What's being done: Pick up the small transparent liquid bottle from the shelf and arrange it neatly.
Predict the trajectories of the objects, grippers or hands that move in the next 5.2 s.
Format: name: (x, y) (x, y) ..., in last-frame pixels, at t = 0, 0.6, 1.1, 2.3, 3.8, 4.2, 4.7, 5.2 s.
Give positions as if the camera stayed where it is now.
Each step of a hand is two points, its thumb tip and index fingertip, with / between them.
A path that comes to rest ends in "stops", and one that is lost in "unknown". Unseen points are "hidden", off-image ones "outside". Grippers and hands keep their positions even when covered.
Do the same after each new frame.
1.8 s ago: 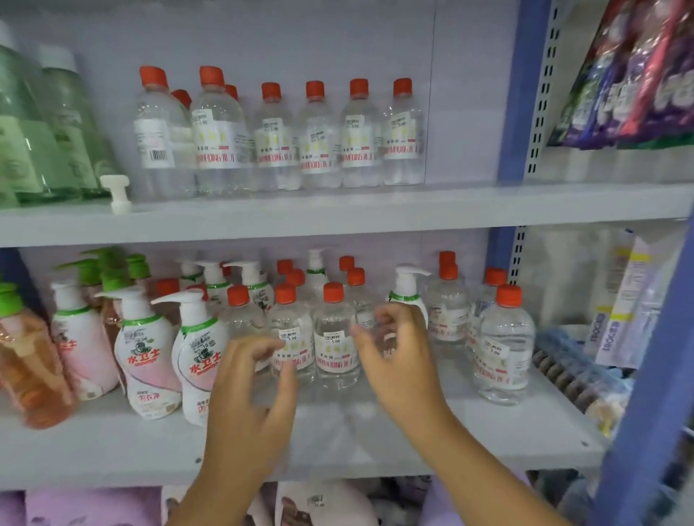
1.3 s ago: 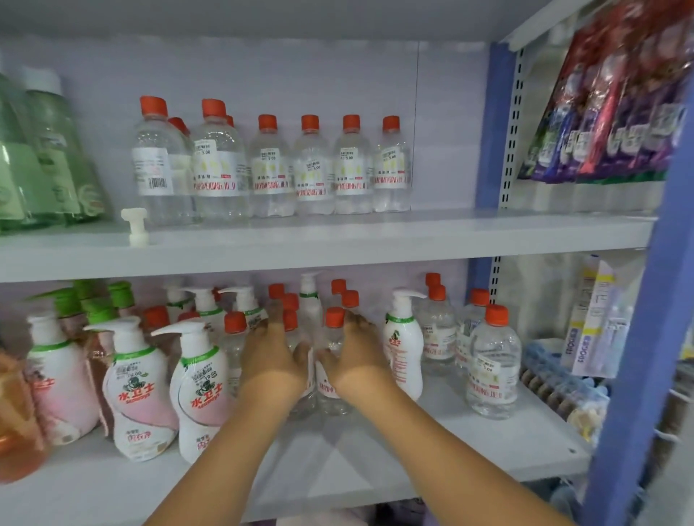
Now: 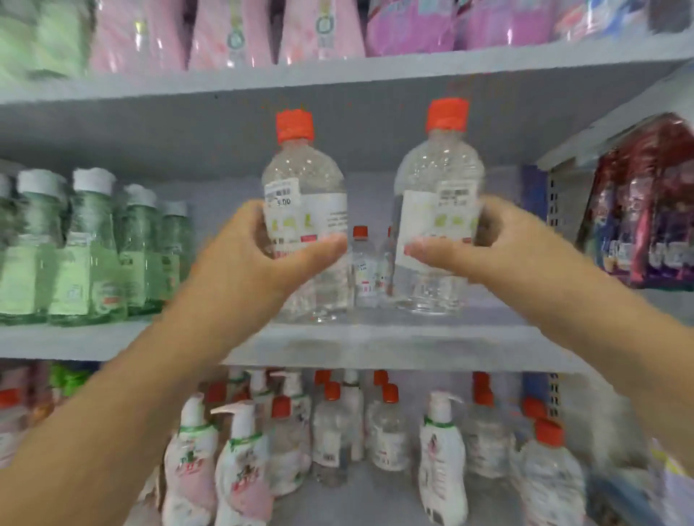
clear red-capped bottle: (306, 222) (344, 269) (347, 272) (347, 272) (347, 272) (347, 272) (341, 272) (324, 272)
clear red-capped bottle: (436, 212) (392, 273) (390, 271) (390, 271) (390, 271) (390, 271) (387, 275) (366, 273)
left hand: (351, 238)/(314, 223) (370, 287)/(322, 281) (241, 211)/(224, 219) (250, 247)/(243, 236) (246, 243)/(239, 236) (242, 231)/(223, 212) (355, 243)/(345, 225) (336, 243)/(328, 228)
right hand: (409, 254)/(417, 221) (374, 292)/(395, 286) (345, 249)/(389, 265) (271, 226)/(289, 234) (265, 228)/(277, 229) (272, 195)/(286, 193) (366, 226)/(377, 231) (350, 228)/(361, 237)

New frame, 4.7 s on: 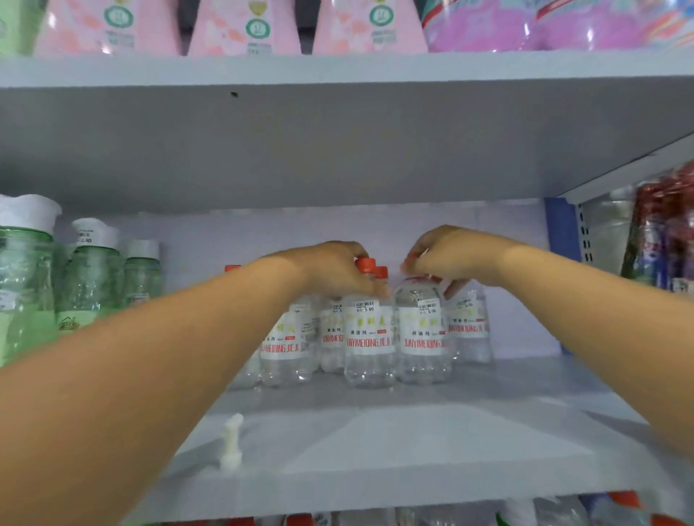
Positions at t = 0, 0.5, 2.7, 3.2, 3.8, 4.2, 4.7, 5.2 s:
clear red-capped bottle: (369, 325) (342, 324) (322, 298) stops
clear red-capped bottle: (423, 325) (396, 324) (419, 330) stops
clear red-capped bottle: hidden hidden outside outside outside outside (465, 323) (448, 319)
clear red-capped bottle: hidden hidden outside outside outside (650, 508) (574, 320) (510, 316)
left hand: (397, 291)/(371, 267) (364, 290)/(347, 271) outside outside/(420, 494) outside outside (523, 304)/(436, 261) (478, 315)/(440, 242)
right hand: (400, 267)/(411, 273) (378, 270)/(391, 281) outside outside outside unknown

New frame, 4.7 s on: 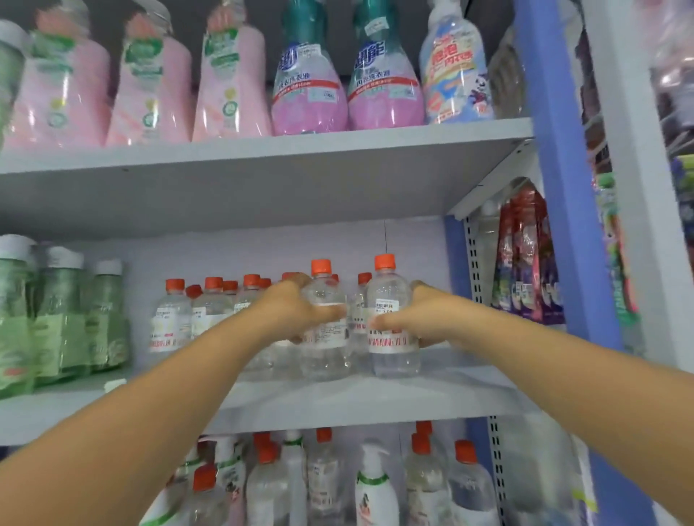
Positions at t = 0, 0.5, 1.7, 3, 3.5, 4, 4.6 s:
clear red-capped bottle: (390, 318) (375, 316) (373, 315) stops
clear red-capped bottle: (268, 490) (268, 490) (268, 490) (268, 490) (268, 490) (269, 498) outside
clear red-capped bottle: (470, 488) (470, 488) (470, 488) (470, 488) (470, 488) (466, 504) outside
left hand: (351, 307)/(312, 275) (348, 316)/(331, 258) (340, 274)/(333, 277) (333, 274)/(329, 272) (322, 393)/(334, 383) (297, 477)/(251, 449) outside/(301, 516)
right hand: (368, 327)/(387, 307) (364, 329)/(377, 311) (359, 271)/(362, 277) (353, 275)/(370, 285) (428, 355)/(418, 346) (430, 489)/(462, 460) outside/(426, 515)

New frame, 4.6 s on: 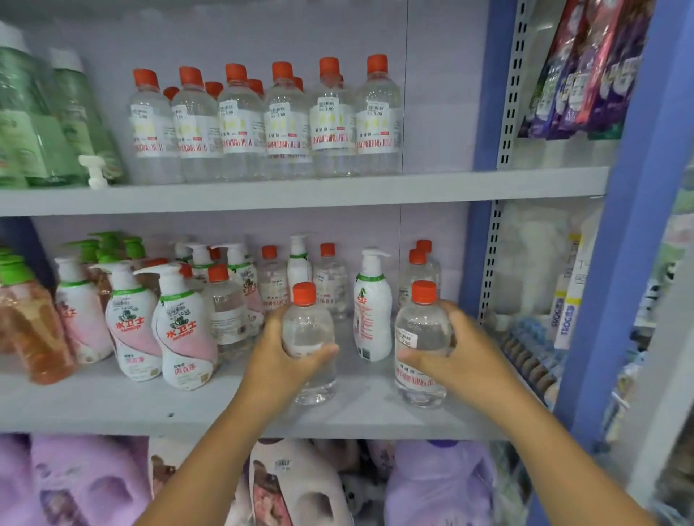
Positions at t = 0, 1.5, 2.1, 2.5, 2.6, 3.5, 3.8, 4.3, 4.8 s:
clear red-capped bottle: (308, 345) (325, 118) (327, 120) (324, 115) (323, 111) (327, 115) stops
clear red-capped bottle: (422, 345) (383, 124) (383, 128) (379, 124) (379, 120) (383, 123) stops
left hand: (338, 347)/(303, 302) (355, 105)/(302, 83) (346, 149)/(318, 128) (344, 149)/(312, 124) (346, 140)/(309, 119) (343, 146)/(313, 117) (344, 145)/(312, 113) (339, 134)/(312, 110) (343, 135)/(319, 124)
right hand: (397, 356)/(417, 304) (362, 104)/(383, 95) (381, 50)/(383, 65) (367, 43)/(370, 59) (367, 41)/(369, 57) (372, 44)/(372, 68) (371, 43)/(369, 70) (369, 45)/(376, 72) (369, 50)/(375, 86)

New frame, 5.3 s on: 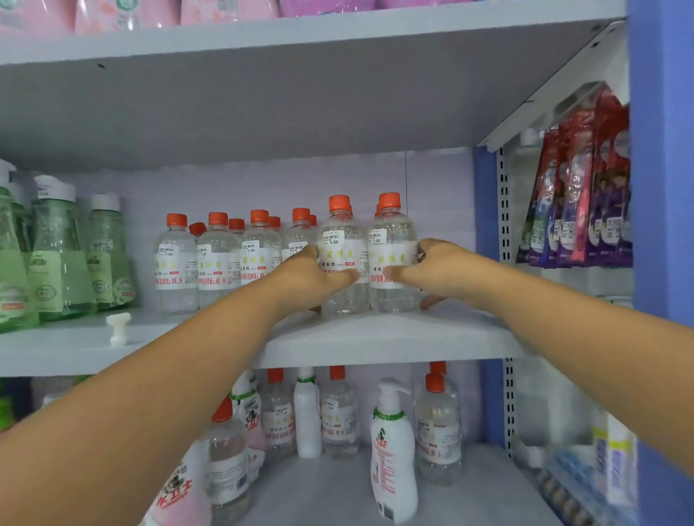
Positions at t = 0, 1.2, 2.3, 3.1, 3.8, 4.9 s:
clear red-capped bottle: (342, 257) (327, 271) stops
clear red-capped bottle: (226, 461) (299, 492) (27, 202) (225, 273) (241, 271) (245, 269)
clear red-capped bottle: (438, 431) (461, 468) (176, 252) (281, 271) (303, 271) (299, 268)
left hand: (359, 266)/(329, 256) (308, 432)/(302, 396) (65, 210)/(90, 209) (242, 287)/(238, 279) (253, 284)/(245, 255) (246, 294)/(241, 267)
right hand: (383, 270)/(394, 259) (432, 469)/(445, 435) (120, 278)/(181, 246) (259, 270)/(297, 224) (286, 216)/(291, 214) (278, 208)/(290, 209)

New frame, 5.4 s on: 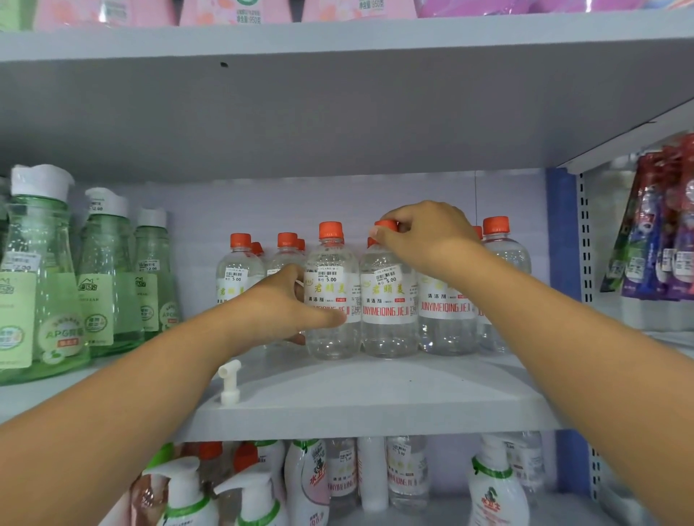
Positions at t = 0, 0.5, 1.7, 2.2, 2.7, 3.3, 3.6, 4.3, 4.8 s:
white pump detergent bottle: (258, 505) (258, 505) (421, 486) (395, 506) stops
white pump detergent bottle: (186, 499) (186, 499) outside outside stops
clear red-capped bottle: (332, 292) (341, 275) (347, 270) stops
clear red-capped bottle: (388, 291) (397, 275) stops
clear red-capped bottle: hidden (244, 494) (244, 494) (249, 514) outside outside outside outside (177, 304)
clear red-capped bottle: hidden (208, 481) (208, 481) (208, 481) (209, 499) outside outside outside (248, 299)
left hand: (345, 316)/(325, 281) (341, 286)/(316, 261) outside (281, 517)/(232, 478) outside outside outside outside (205, 308)/(185, 290)
right hand: (372, 220)/(375, 226) (390, 206)/(396, 187) (391, 492)/(421, 473) (321, 514)/(312, 484) (195, 451)/(211, 451) (222, 499)/(232, 499) outside outside/(94, 247) (215, 284)/(275, 235)

